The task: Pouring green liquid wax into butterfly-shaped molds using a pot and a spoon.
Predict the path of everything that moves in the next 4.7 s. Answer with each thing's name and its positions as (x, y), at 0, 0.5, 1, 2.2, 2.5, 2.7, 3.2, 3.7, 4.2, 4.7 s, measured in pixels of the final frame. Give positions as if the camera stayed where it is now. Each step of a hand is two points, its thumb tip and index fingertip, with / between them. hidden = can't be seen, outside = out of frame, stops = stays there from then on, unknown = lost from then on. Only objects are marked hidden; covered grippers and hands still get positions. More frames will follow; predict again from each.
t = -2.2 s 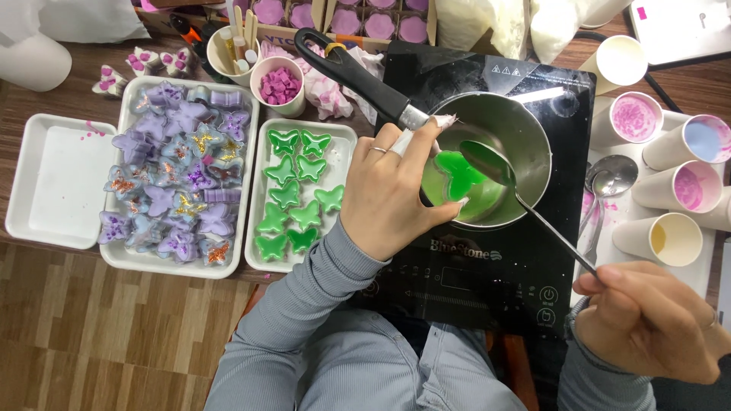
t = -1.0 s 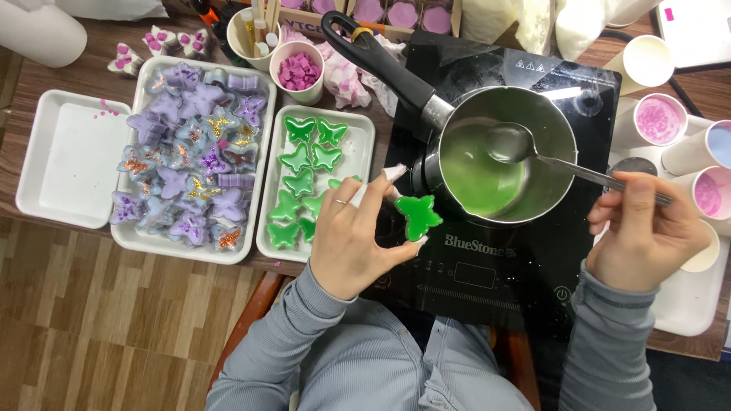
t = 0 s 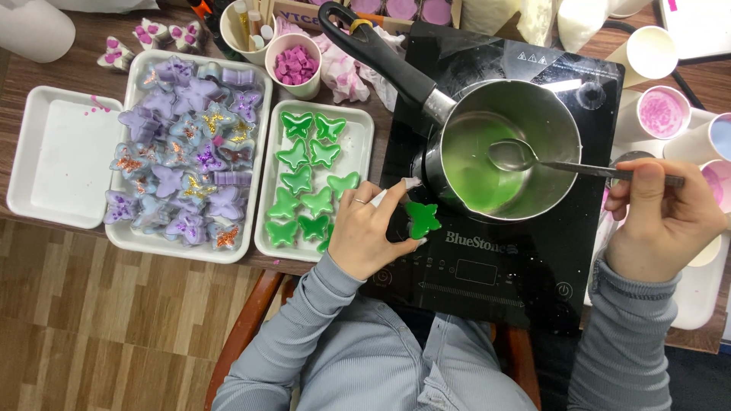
steel saucepan with black handle: (506, 150) (506, 150) (501, 142) (519, 139) (513, 139) (509, 132) (503, 134) (513, 139) stops
metal spoon with patterned handle: (565, 167) (563, 168) (567, 162) (519, 187) (517, 177) (528, 167) (545, 164) (545, 163) (547, 165) (542, 169)
left hand: (417, 240)/(406, 180) (427, 243)/(409, 163) (406, 70)/(403, 54) (459, 56)/(448, 21) (440, 51)/(432, 24) (418, 48)/(413, 27) (405, 60)/(403, 47) (396, 109)/(384, 78) (429, 267)/(415, 193) (428, 245)/(419, 184)
right hand: (642, 163)/(624, 174) (643, 158)/(623, 174) (650, 148)/(631, 163) (579, 183)/(565, 189) (591, 184)/(576, 187) (613, 177)/(595, 182) (635, 177)/(609, 188) (638, 178)/(611, 189) (632, 186)/(611, 192) (627, 184)/(604, 194)

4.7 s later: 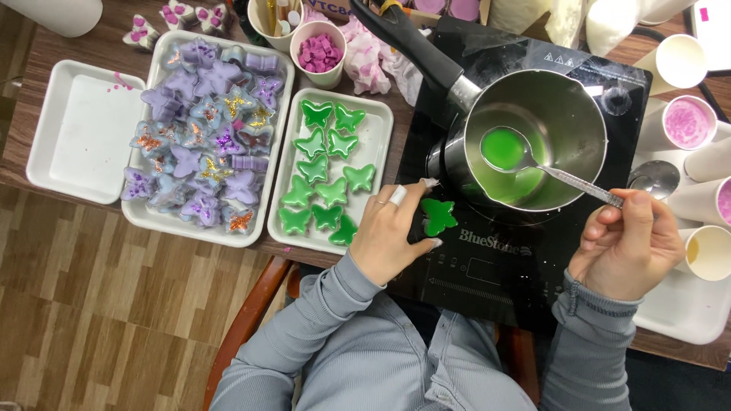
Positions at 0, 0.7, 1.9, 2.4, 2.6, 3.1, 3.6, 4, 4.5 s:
metal spoon with patterned handle: (555, 174) (552, 171) (550, 181) (542, 181) (537, 176) (535, 162) stops
butterfly mold with green wax: (437, 216) (416, 203) (410, 180) (426, 188) (424, 190) (394, 188) (356, 166) (351, 146) (356, 136)
left hand: (436, 243)/(431, 182) (418, 224)/(402, 166) (408, 208)/(386, 143) (421, 214)/(402, 146) (420, 218)/(398, 147) (395, 216)/(372, 148) (369, 194)/(349, 132) (364, 182)/(348, 116) (368, 171)/(354, 105)
right hand: (643, 193)/(618, 202) (639, 196)/(617, 208) (614, 192)/(593, 198) (588, 202)/(586, 206) (604, 210)/(603, 214) (424, 227)/(425, 193) (379, 195)/(373, 143) (370, 170)/(357, 118) (373, 160)/(361, 112)

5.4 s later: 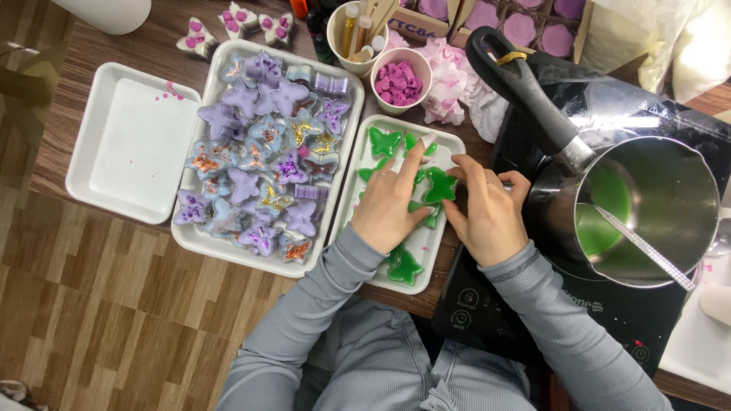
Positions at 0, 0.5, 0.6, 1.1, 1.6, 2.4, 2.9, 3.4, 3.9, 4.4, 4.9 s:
left hand: (428, 212)/(421, 142) (411, 208)/(391, 140) (410, 210)/(388, 143) (409, 211)/(383, 146) (407, 212)/(384, 149) (408, 211)/(385, 152) (406, 212)/(385, 157) (372, 195)/(353, 153) (379, 214)/(380, 196) (439, 228)/(436, 200) (495, 173)/(482, 132)
right hand: (445, 201)/(456, 156) (448, 198)/(461, 153) (447, 198)/(460, 153) (444, 195)/(458, 152) (443, 195)/(454, 152) (443, 195)/(454, 151) (442, 196)/(454, 151) (441, 198)/(451, 154) (427, 226)/(427, 210) (552, 303)/(564, 290) (728, 300)/outside

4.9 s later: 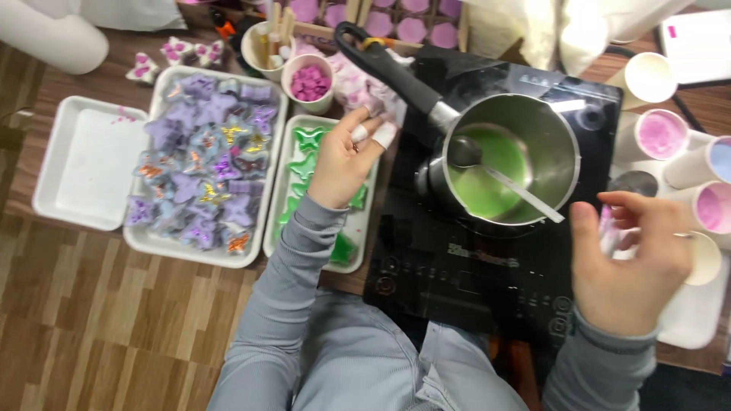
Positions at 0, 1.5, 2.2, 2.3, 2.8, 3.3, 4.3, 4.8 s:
steel saucepan with black handle: (506, 159) (521, 161) (538, 165) (540, 165) (532, 161) (523, 156) (535, 161) (535, 161)
metal spoon with patterned handle: (505, 182) (580, 172) (542, 201) (540, 205) (526, 195) (545, 182) (478, 182) (394, 199)
left hand: (387, 135)/(378, 105) (435, 80)/(426, 54) (476, 95)/(457, 66) (480, 97)/(459, 62) (437, 92)/(421, 61) (428, 93)/(418, 81) (312, 176)/(336, 150) (254, 198)/(265, 169)
right hand: (576, 206)/(606, 203) (667, 167)/(653, 166) (624, 194)/(608, 197) (617, 201)/(600, 204) (612, 209)/(593, 206) (642, 204)/(617, 202) (567, 200)/(544, 198) (452, 209)/(437, 202)

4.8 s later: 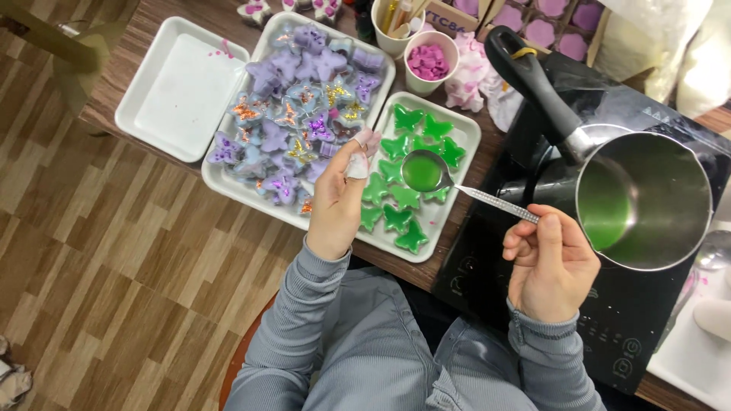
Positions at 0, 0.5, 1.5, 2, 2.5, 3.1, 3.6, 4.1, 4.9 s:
metal spoon with patterned handle: (477, 195) (448, 162) (446, 153) (448, 153) (448, 152) (433, 151) (417, 151) (412, 152) (445, 147)
left hand: (362, 158)/(369, 132) (322, 150)/(329, 124) (348, 140)/(350, 118) (346, 141)/(347, 115) (344, 141)/(345, 115) (344, 141)/(343, 115) (341, 139)/(340, 113) (336, 136)/(338, 112) (336, 136)/(336, 108)
right hand: (553, 218)/(535, 208) (509, 181)/(494, 174) (497, 164)/(484, 160) (498, 165)/(487, 161) (497, 164)/(486, 160) (475, 166)/(469, 158) (450, 171)/(444, 164) (448, 171)/(441, 167) (500, 166)/(487, 158)

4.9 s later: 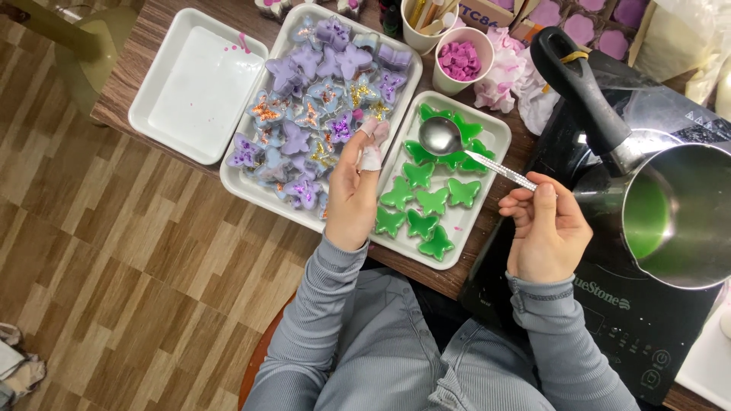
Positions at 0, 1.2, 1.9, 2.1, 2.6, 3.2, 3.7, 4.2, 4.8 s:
steel saucepan with black handle: (677, 212) (700, 213) outside outside outside outside outside (711, 198) (711, 205)
metal spoon with patterned handle: (485, 162) outside outside (719, 256) (713, 251) (663, 251) (694, 237) (712, 232) (666, 223)
left hand: (376, 151)/(373, 121) (581, 104)/(584, 93) (670, 111)/(674, 86) (683, 119)/(690, 91) (696, 127)/(693, 105) (722, 151)/(716, 120) (608, 96)/(606, 81) (588, 98)/(590, 83) (517, 135)/(525, 118)
right hand: (547, 186)/(531, 175) outside outside outside outside outside/(718, 272) outside outside outside

